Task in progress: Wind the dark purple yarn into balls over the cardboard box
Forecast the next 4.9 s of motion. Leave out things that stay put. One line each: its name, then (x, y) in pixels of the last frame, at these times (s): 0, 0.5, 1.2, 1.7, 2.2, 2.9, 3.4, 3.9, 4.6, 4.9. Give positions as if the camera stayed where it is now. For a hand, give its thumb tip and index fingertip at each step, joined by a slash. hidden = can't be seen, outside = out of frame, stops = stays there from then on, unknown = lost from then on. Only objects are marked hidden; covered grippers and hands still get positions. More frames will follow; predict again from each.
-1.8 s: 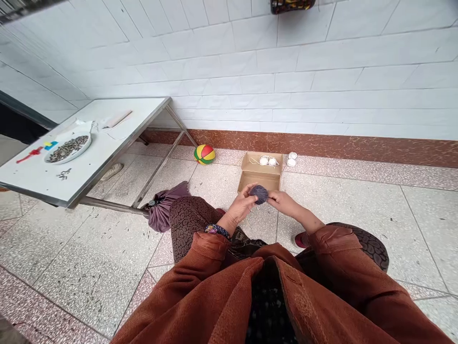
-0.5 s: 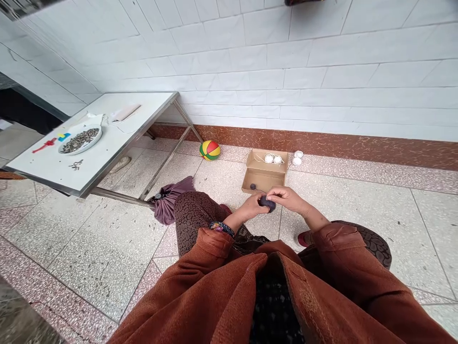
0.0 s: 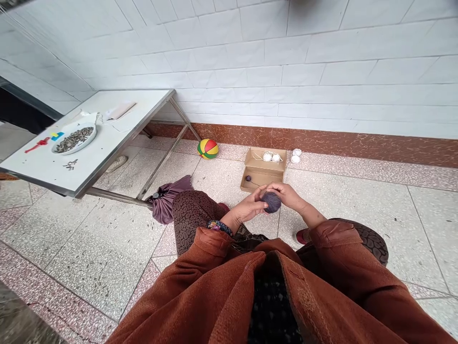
large dark purple yarn ball: (271, 202) (255, 192) (269, 204) (259, 192) (263, 203) (255, 191) (268, 205) (253, 197) (249, 192) (260, 205)
left hand: (269, 207)/(271, 186) (261, 195)/(257, 188) (269, 203)/(271, 190) (257, 191)/(260, 187) (265, 203)/(262, 190) (253, 191)/(255, 186) (263, 204)/(268, 188) (257, 199)/(253, 187) (251, 192)/(251, 186) (261, 209)/(262, 193)
right hand: (267, 190)/(265, 194) (263, 201)/(263, 204) (265, 194)/(265, 196) (267, 194)/(267, 197) (265, 194)/(265, 197) (262, 204)/(263, 207) (264, 192)/(264, 196) (258, 209)/(258, 211) (258, 207)/(259, 210) (260, 199)/(260, 201)

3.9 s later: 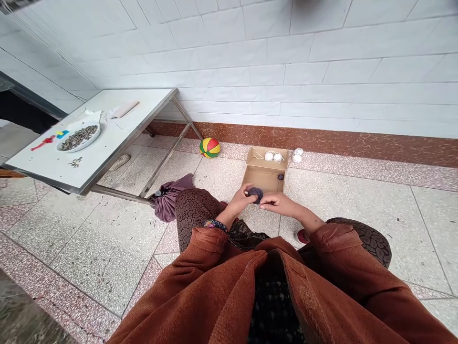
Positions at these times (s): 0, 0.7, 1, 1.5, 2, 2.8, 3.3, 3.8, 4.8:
large dark purple yarn ball: (255, 195) (251, 190) (261, 203) (251, 189) (268, 209) (260, 201) (261, 195) (264, 202) (261, 202)
left hand: (258, 198)/(255, 185) (253, 190)/(253, 185) (262, 207)/(264, 191) (250, 187)/(250, 185) (266, 211)/(271, 191) (262, 203)/(262, 195) (258, 198)/(263, 188) (265, 205)/(265, 192) (263, 206)/(264, 193)
right hand: (260, 207)/(260, 210) (259, 205)/(261, 209) (262, 197)/(262, 199) (260, 201)/(261, 204) (265, 192)/(264, 195) (262, 199)/(260, 201) (266, 193)/(268, 198) (263, 197)/(263, 200) (262, 197)/(261, 200)

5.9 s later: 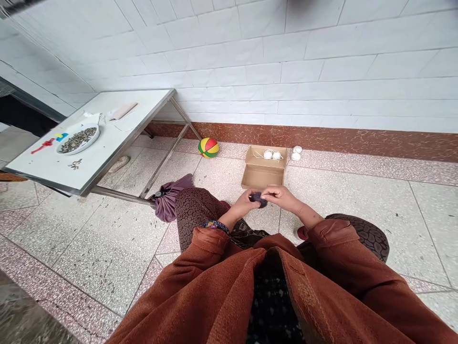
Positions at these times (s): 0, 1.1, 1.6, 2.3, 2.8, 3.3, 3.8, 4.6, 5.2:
large dark purple yarn ball: (258, 199) (259, 197) (253, 191) (253, 189) (265, 209) (252, 194) (265, 202) (252, 191) (267, 203)
left hand: (262, 205)/(261, 193) (262, 204)/(261, 191) (254, 194)/(254, 186) (251, 191)/(254, 180) (262, 212)/(267, 192) (254, 196)/(254, 188) (265, 206)/(269, 197) (253, 194)/(252, 185) (263, 208)/(269, 190)

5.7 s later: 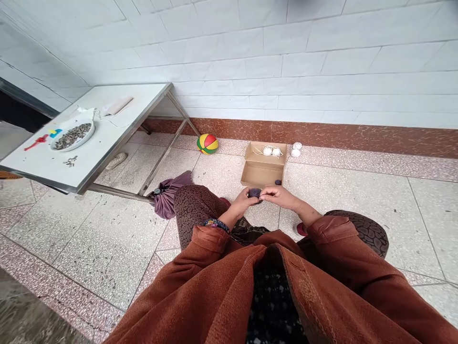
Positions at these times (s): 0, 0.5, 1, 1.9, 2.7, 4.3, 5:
large dark purple yarn ball: (255, 195) (258, 190) (260, 199) (263, 201) (256, 197) (254, 196) (252, 193)
left hand: (260, 200)/(258, 190) (258, 194)/(260, 181) (263, 207)/(261, 186) (264, 209)/(262, 185) (261, 205)/(255, 183) (259, 203)/(257, 189) (256, 198)/(255, 186)

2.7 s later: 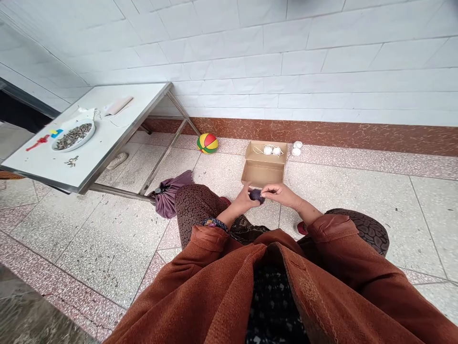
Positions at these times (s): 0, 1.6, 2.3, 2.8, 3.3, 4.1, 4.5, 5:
large dark purple yarn ball: (256, 196) (254, 195) (252, 192) (266, 202) (254, 193) (263, 208) (266, 205) (253, 191)
left hand: (261, 204)/(255, 182) (259, 202)/(257, 188) (256, 197)/(255, 185) (263, 210)/(267, 185) (254, 199)/(256, 186) (262, 214)/(267, 192) (260, 212)/(266, 185) (252, 197)/(256, 182)

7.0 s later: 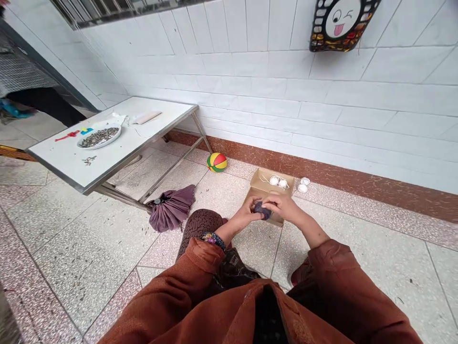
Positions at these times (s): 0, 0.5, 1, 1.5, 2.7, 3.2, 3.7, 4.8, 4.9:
large dark purple yarn ball: (263, 209) (263, 178) (274, 195) (267, 178) (262, 185) (272, 199) (264, 188) (268, 195) (272, 200)
left hand: (265, 217)/(264, 200) (266, 183)/(265, 174) (273, 201)/(278, 180) (269, 183)/(267, 173) (265, 192)/(267, 179) (269, 203)/(274, 190) (267, 192)/(264, 183) (270, 203)/(270, 190) (271, 207)/(274, 194)
right hand: (262, 205)/(263, 209) (269, 190)/(267, 194) (277, 183)/(276, 187) (271, 198)/(268, 200) (264, 201)/(263, 206) (278, 187)/(277, 190) (263, 202)/(262, 204) (274, 188)/(274, 191) (277, 185)/(277, 189)

